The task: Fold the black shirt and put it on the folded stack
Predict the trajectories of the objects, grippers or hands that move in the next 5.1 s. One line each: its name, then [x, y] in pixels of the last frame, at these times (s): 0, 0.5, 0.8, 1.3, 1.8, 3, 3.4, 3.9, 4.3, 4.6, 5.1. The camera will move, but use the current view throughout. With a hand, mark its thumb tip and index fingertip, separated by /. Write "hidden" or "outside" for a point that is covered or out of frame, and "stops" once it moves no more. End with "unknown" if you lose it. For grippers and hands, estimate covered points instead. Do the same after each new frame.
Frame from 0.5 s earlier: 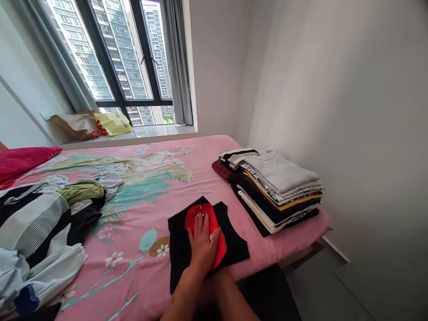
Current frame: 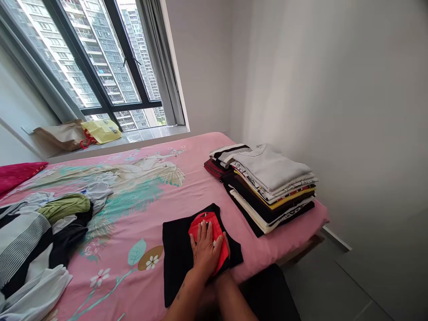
left hand: [219, 238]/[210, 222] [218, 238]/[213, 223] [215, 237]/[212, 222] [220, 239]/[213, 223] [194, 255]/[192, 240] [183, 284]/[180, 264] [183, 285]/[180, 265] [174, 242]/[176, 230] [177, 247]/[176, 229] [172, 249]/[167, 233] [164, 296]/[157, 277]

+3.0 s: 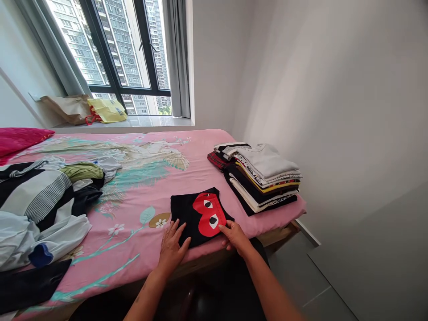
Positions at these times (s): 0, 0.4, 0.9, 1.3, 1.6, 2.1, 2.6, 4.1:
black shirt with red heart print: [199, 217] [199, 216] [199, 220] [199, 219] [199, 220] [199, 219] [200, 219] [189, 214]
left hand: [187, 236]/[185, 223] [187, 237]/[185, 224] [180, 208]/[182, 200] [184, 210]/[183, 198] [178, 213]/[173, 202] [171, 243]/[165, 232] [180, 249]/[176, 231] [177, 247]/[194, 227]
right hand: [219, 223]/[219, 225] [229, 227]/[228, 220] [199, 222]/[198, 211] [199, 225]/[198, 212] [198, 225]/[198, 212] [187, 219]/[187, 209] [169, 220]/[170, 208] unknown

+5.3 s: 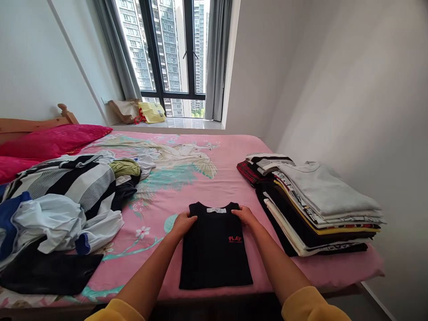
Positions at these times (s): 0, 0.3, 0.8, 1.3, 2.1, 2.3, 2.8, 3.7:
left hand: [199, 217]/[198, 218] [195, 216]/[193, 219] [190, 259]/[180, 272] [187, 275]/[179, 285] [189, 234]/[185, 242] [188, 232]/[187, 239] [187, 233]/[183, 239] [186, 233]/[184, 242]
right hand: [232, 210]/[231, 209] [229, 206]/[229, 203] [245, 254]/[250, 265] [249, 269]/[254, 283] [239, 226]/[242, 236] [239, 223]/[242, 233] [238, 223]/[240, 230] unknown

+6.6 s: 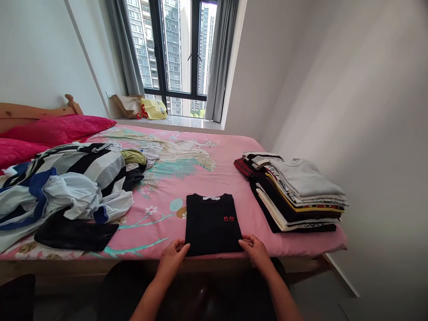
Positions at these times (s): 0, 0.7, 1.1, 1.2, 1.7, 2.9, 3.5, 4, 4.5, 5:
left hand: [190, 242]/[188, 245] [190, 246]/[187, 240] [184, 247]/[181, 236] [185, 240]/[189, 233] [203, 239]/[196, 220] [199, 206]/[189, 198] [185, 197]/[185, 197] [193, 221]/[189, 209] [190, 223]/[184, 222] [195, 219]/[190, 221]
right hand: [240, 239]/[240, 238] [242, 240]/[242, 240] [245, 244]/[244, 237] [242, 238]/[238, 232] [226, 233]/[232, 220] [219, 206]/[226, 198] [219, 207]/[226, 199] [227, 210]/[236, 201] [235, 221]/[236, 218] [227, 215]/[229, 215]

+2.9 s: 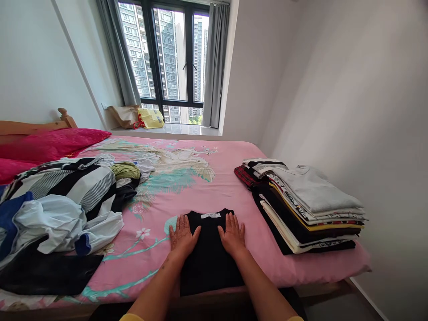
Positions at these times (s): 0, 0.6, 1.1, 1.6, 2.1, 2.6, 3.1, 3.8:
black shirt with red heart print: [211, 251] [211, 250] [212, 248] [214, 249] [214, 248] [212, 245] [283, 207] [319, 168]
left hand: [198, 225]/[186, 215] [183, 214]/[182, 214] [192, 245]/[186, 229] [188, 248]/[181, 246] [194, 243]/[188, 246] [201, 237]/[201, 237] unknown
right hand: [220, 224]/[228, 213] [220, 225]/[228, 214] [230, 228]/[239, 216] [239, 242]/[241, 237] [230, 235]/[233, 234] [233, 231]/[231, 228] [310, 191]/[296, 180] [344, 160]/[340, 157]

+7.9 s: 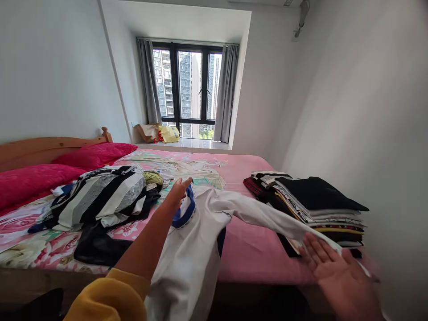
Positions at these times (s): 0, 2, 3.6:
white shirt with blue trim: [197, 239] [223, 192] [211, 235]
left hand: [191, 181]/[186, 179] [176, 163]/[169, 164] [199, 248]/[197, 248]
right hand: [340, 247]/[322, 236] [262, 217]/[247, 215] [236, 250]/[234, 252]

